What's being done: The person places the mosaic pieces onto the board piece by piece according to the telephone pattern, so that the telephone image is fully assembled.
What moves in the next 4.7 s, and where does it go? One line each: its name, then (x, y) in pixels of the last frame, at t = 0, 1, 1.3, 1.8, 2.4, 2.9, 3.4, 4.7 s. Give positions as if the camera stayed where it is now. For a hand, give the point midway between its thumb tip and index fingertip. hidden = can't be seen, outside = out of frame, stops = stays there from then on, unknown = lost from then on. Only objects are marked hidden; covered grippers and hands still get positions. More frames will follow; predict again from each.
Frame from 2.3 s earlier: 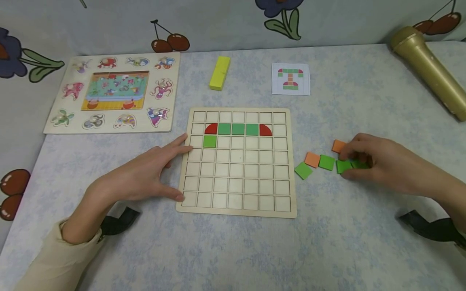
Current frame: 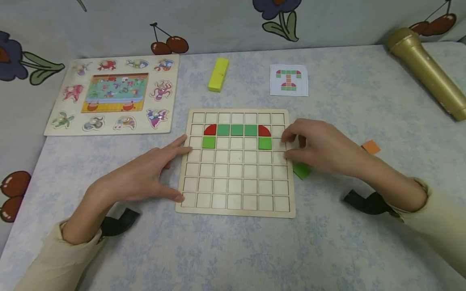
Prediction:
orange square tile: hidden (310, 158) (310, 158) (302, 154) (243, 144) (236, 142) stops
right hand: (288, 151) (314, 162) (314, 164) (303, 157) (246, 145) (242, 142) (244, 142) (339, 148)

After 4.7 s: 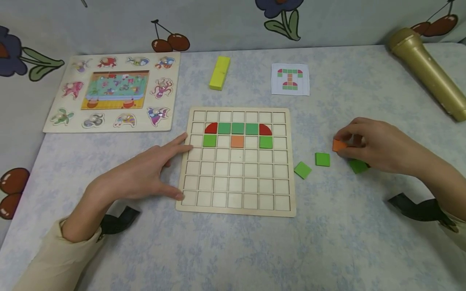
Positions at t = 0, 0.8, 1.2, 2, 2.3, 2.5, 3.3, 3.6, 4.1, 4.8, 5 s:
orange square tile: (339, 145) (329, 142) (280, 153) (236, 152) stops
right hand: (341, 148) (331, 147) (280, 158) (239, 155) (240, 157) (239, 158) (256, 156) (304, 155) (367, 144) (371, 143) (373, 143)

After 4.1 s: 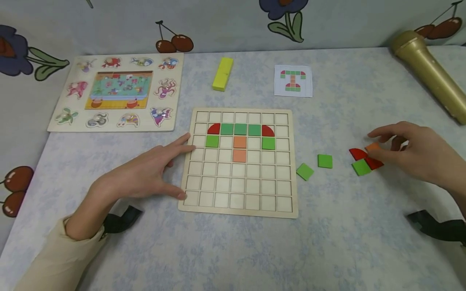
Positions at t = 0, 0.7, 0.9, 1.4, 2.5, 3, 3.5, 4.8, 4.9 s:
orange square tile: (374, 148) (375, 147) (375, 147) (354, 143) (240, 169) stops
right hand: (369, 146) (374, 145) (376, 145) (356, 145) (241, 170) (240, 172) (240, 173) (363, 158) (361, 158)

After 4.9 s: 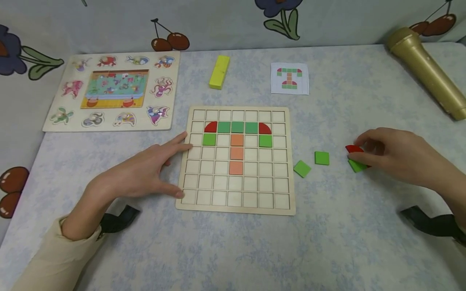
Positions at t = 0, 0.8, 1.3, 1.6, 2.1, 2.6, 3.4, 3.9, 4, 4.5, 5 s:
red quarter-circle tile: (354, 149) (349, 149) (317, 148) (277, 148) (225, 155) (221, 162) (221, 167) stops
right hand: (357, 155) (354, 153) (322, 152) (279, 152) (226, 155) (221, 163) (223, 169) (244, 162) (257, 160) (326, 154) (372, 159)

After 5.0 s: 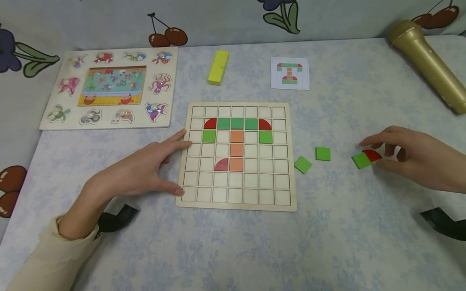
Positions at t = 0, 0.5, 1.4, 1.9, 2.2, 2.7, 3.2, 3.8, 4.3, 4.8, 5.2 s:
red quarter-circle tile: (373, 155) (375, 158) (362, 150) (298, 152) (261, 159) (250, 162) (249, 165) stops
right hand: (373, 155) (378, 159) (368, 156) (301, 159) (262, 163) (252, 164) (250, 167) (254, 164) (302, 150) (328, 157) (332, 160)

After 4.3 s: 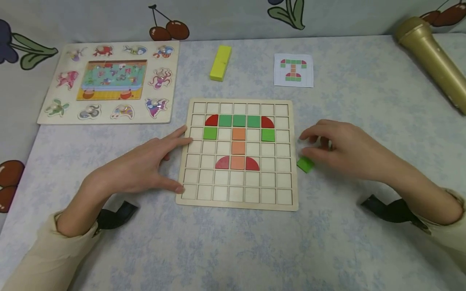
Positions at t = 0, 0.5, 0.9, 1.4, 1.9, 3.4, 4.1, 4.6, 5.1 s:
green square tile: (327, 153) (326, 154) (326, 157) (325, 155) (323, 157) (222, 176) stops
right hand: (305, 149) (331, 157) (336, 159) (333, 161) (330, 162) (226, 179) (249, 174) (304, 166) (314, 171)

